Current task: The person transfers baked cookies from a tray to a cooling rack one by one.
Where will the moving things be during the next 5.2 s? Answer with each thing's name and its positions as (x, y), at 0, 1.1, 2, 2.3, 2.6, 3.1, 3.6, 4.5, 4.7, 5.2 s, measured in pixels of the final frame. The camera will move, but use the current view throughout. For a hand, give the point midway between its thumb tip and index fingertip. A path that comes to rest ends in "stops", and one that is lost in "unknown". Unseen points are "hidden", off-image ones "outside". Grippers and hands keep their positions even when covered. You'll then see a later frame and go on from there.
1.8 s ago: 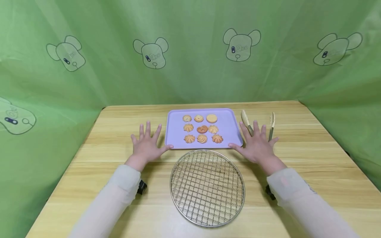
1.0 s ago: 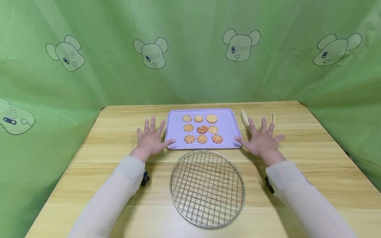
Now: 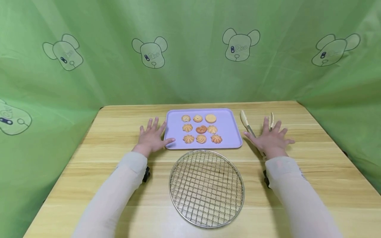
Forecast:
metal tongs with cream tips: (259, 132) (259, 132) (260, 133) (260, 133) (259, 132) (259, 129) (251, 127) (238, 127) (236, 129) (238, 133)
right hand: (264, 124) (269, 128) (269, 132) (271, 132) (271, 130) (270, 129) (262, 126) (251, 127) (249, 128) (251, 133)

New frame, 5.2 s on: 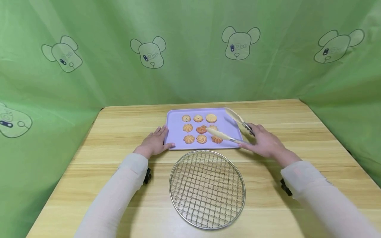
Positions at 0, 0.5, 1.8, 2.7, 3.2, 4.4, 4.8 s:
metal tongs with cream tips: (239, 132) (241, 136) (242, 140) (242, 140) (242, 139) (229, 148) (223, 153)
browned star-shaped cookie: (217, 139) (217, 139) (217, 139) (216, 137) (216, 135) (202, 147) (196, 154)
right hand: (252, 132) (254, 137) (256, 139) (257, 140) (258, 139) (245, 147) (240, 153)

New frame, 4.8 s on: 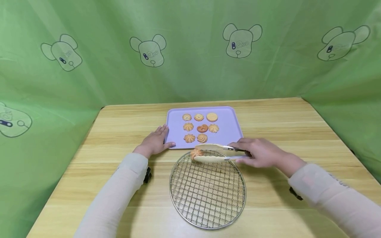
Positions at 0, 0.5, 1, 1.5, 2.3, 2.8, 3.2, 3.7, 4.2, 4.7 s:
metal tongs with cream tips: (224, 153) (217, 162) (212, 172) (211, 177) (212, 175) (214, 166) (217, 161) (222, 150) (224, 144) (224, 142)
browned star-shaped cookie: (196, 153) (189, 166) (183, 179) (183, 186) stops
right hand: (241, 153) (234, 162) (229, 170) (227, 174) (228, 172) (230, 163) (232, 158) (235, 149) (239, 143) (240, 142)

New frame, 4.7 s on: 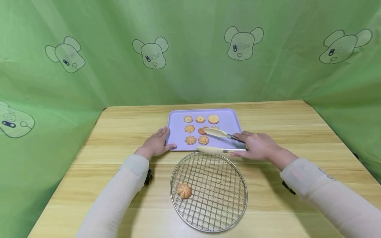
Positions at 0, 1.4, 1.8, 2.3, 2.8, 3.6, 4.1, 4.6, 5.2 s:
metal tongs with cream tips: (225, 143) (225, 141) (226, 142) (228, 140) (231, 144) (231, 156) (230, 168) (229, 178) (228, 187)
round swirl cookie: (203, 140) (203, 141) (203, 140) (205, 138) (205, 141) (203, 156) (199, 171) (198, 186) (198, 198)
right hand: (241, 143) (240, 142) (241, 142) (245, 142) (248, 145) (249, 157) (246, 167) (245, 176) (244, 184)

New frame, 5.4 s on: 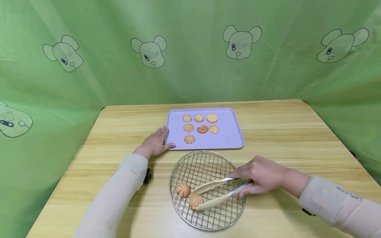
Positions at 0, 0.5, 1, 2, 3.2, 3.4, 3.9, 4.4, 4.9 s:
metal tongs with cream tips: (226, 187) (225, 190) (225, 191) (224, 173) (214, 147) (213, 144) (211, 140) stops
right hand: (242, 184) (241, 187) (240, 188) (240, 170) (229, 146) (228, 144) (225, 140) stops

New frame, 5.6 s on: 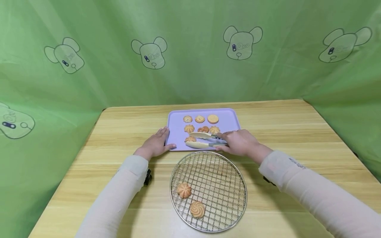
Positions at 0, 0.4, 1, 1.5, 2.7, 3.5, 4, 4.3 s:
metal tongs with cream tips: (211, 141) (213, 140) (218, 140) (225, 145) (239, 166) (245, 180) (247, 188) (247, 191)
golden star-shaped cookie: (190, 139) (191, 138) (194, 136) (200, 143) (209, 169) (215, 190) (218, 200) (220, 205)
right hand: (225, 141) (228, 140) (234, 140) (241, 146) (256, 166) (262, 179) (263, 184) (264, 187)

